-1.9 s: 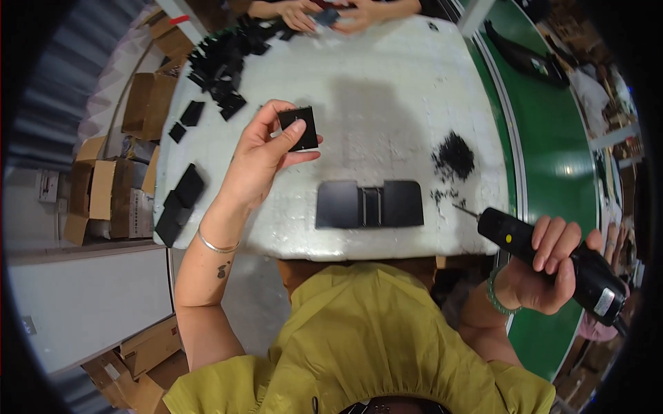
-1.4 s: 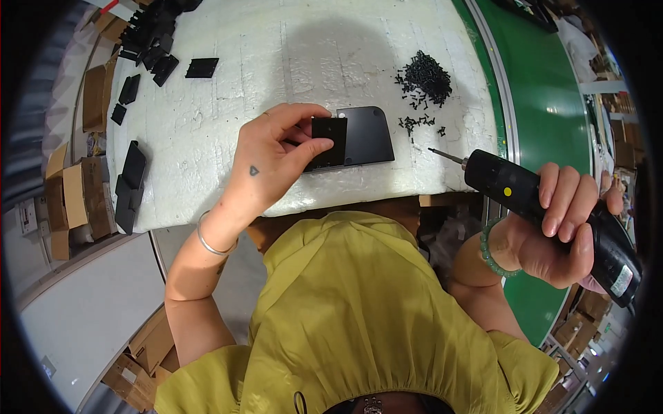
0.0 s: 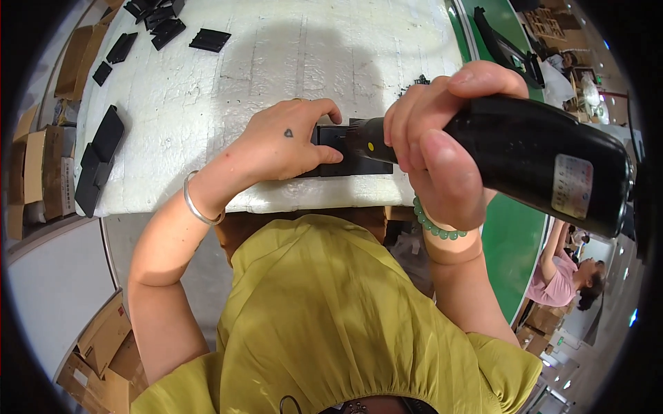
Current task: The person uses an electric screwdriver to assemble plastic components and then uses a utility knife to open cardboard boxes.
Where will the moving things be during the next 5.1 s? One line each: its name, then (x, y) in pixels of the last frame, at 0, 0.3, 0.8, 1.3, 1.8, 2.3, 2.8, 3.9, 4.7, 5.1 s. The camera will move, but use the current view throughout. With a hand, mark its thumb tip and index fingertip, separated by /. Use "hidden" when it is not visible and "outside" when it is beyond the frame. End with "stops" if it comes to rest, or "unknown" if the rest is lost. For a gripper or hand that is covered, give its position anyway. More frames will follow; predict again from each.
black electric screwdriver: (497, 153) (477, 129) (481, 114) (527, 165) (538, 189) (533, 211) (512, 194) (429, 189) (518, 152) (485, 99)
small square black plastic piece: (331, 145) (330, 144) (333, 141) (332, 137) (332, 137) (332, 137) hidden (324, 139) (326, 132) (332, 146)
long black plastic base plate: (347, 160) (343, 162) (347, 162) (324, 143) (324, 143) (324, 143) (324, 143) (338, 148) (343, 137) (422, 174)
left hand: (337, 154)/(330, 123) (337, 154)/(333, 126) (337, 153)/(334, 127) (343, 139)/(343, 89) (405, 163)/(412, 151) (412, 180)/(406, 173) (341, 116)/(348, 67) (332, 140)/(309, 121) (332, 137)/(314, 114) (341, 193)/(368, 163)
right hand: (426, 131)/(456, 64) (372, 116)/(413, 73) (373, 112)/(407, 67) (513, 146)/(525, 132) (537, 179)/(551, 156) (555, 220)/(564, 203) (535, 200)/(556, 157) (372, 184)/(417, 139) (528, 130)/(531, 83) (477, 113)/(483, 101)

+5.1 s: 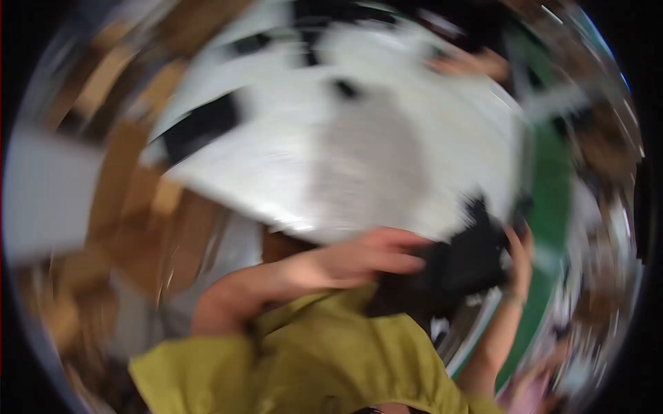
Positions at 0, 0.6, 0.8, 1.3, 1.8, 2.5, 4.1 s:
black electric screwdriver: (521, 219) (508, 226) (508, 226) (508, 226) hidden hidden hidden
small square black plastic piece: (415, 224) (423, 249) (429, 263) (320, 210) (231, 98) hidden hidden
long black plastic base plate: (456, 267) (423, 245) (426, 256) (327, 198) (232, 105) (251, 95) hidden
left hand: (411, 261)/(431, 246) (418, 241)/(408, 213) (383, 252)/(383, 256) (313, 229)/(302, 174) (219, 119)/(201, 110) (276, 120)/(231, 100) (239, 365)/(246, 366)
right hand: (511, 230)/(519, 220) (446, 244)/(447, 215) (468, 255)/(472, 216) (360, 221)/(367, 169) (278, 77)/(279, 90) (263, 97)/(292, 114) (165, 196)/(165, 197)

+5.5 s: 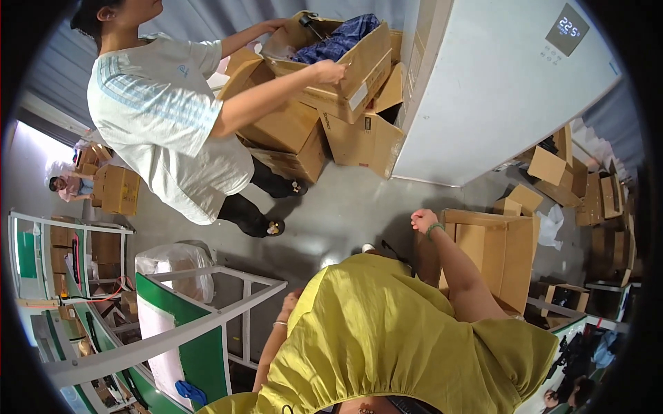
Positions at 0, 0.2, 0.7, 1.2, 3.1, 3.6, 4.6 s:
cardboard box with red and white labels: (363, 135) (363, 135) (363, 135) (356, 107) (283, 71) (335, 197) hidden
right hand: (411, 217)/(410, 220) (409, 240)/(409, 243) (419, 247)/(420, 251) (385, 142)/(394, 145) outside (361, 151)/(377, 138) (531, 401)/(530, 398)

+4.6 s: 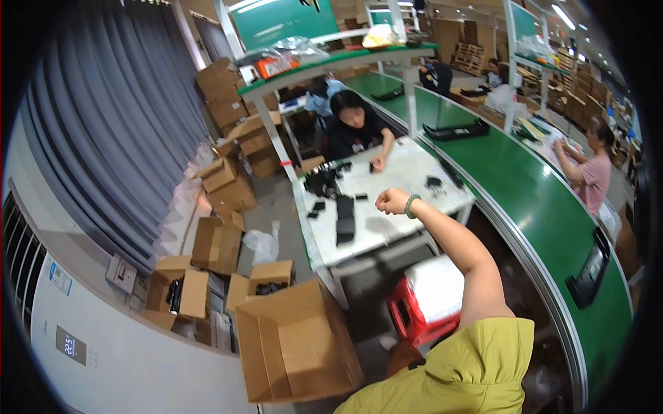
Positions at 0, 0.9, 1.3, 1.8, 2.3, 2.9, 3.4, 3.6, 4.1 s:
utility knife blade: hidden hidden hidden hidden (278, 335) outside outside outside hidden
right hand: (378, 207)/(378, 210) (134, 253)/(128, 253) (159, 191)/(154, 190) (235, 97)/(233, 95) (282, 333)/(292, 338) outside outside outside outside

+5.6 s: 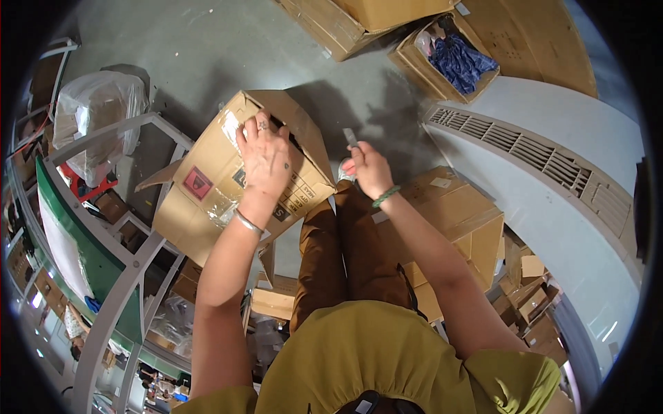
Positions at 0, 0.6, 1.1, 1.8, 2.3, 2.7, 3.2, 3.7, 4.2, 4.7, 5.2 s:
cardboard box with red and white labels: (247, 176) (254, 146) (309, 101) (302, 109) (308, 110) (307, 116) (282, 124) (266, 120) (273, 125) (278, 126) (278, 122)
utility knife blade: (350, 138) (354, 165) (281, 133) (259, 118) (248, 118) (372, 138) (389, 146) (383, 136) (371, 185) (351, 151) (353, 152)
left hand: (291, 143)/(290, 126) (288, 177)/(283, 174) (247, 150)/(244, 142) (242, 128)/(236, 125) (239, 127)/(232, 123) (216, 124)/(212, 119) (173, 110)/(167, 106) (160, 108)/(156, 104) (160, 106)/(155, 104) (177, 117)/(161, 116) (175, 116)/(167, 119)
right hand: (354, 149)/(351, 153) (359, 179)/(353, 175) (296, 145)/(292, 133) (278, 127)/(276, 122) (271, 127)/(271, 124) (372, 150)/(371, 146) (393, 151)/(388, 153) (384, 144)/(379, 146) (375, 177)/(375, 177) (358, 164)/(358, 156) (361, 166)/(362, 160)

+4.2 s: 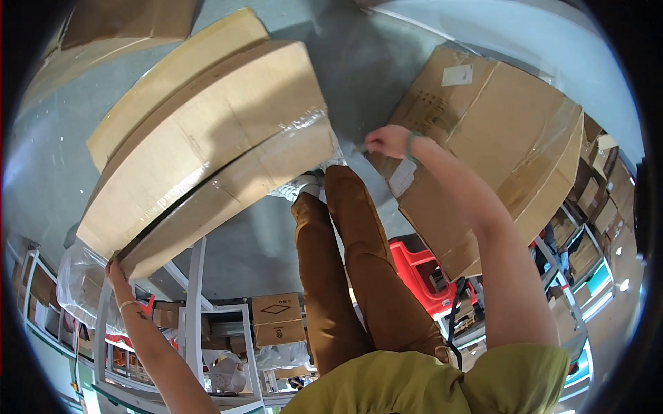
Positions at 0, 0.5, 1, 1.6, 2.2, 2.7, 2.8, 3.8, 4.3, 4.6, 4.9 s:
cardboard box with red and white labels: (207, 150) (211, 148) (208, 145) (213, 147) (214, 173) (197, 177) (197, 194) hidden hidden hidden hidden
utility knife blade: (360, 148) (285, 149) (290, 145) hidden hidden (293, 228) (297, 253) hidden hidden hidden hidden
left hand: (103, 262)/(101, 262) (121, 253)/(115, 258) (119, 253)/(121, 255) (122, 255)/(123, 258) (169, 295)/(145, 275) (127, 256)/(116, 250) (120, 265)/(107, 257) unknown
right hand: (358, 133)/(358, 132) (309, 158)/(299, 148) (318, 153)/(312, 144) (370, 130)/(369, 122) (295, 176)/(295, 174) (305, 209)/(300, 203) (309, 227)/(303, 221) unknown

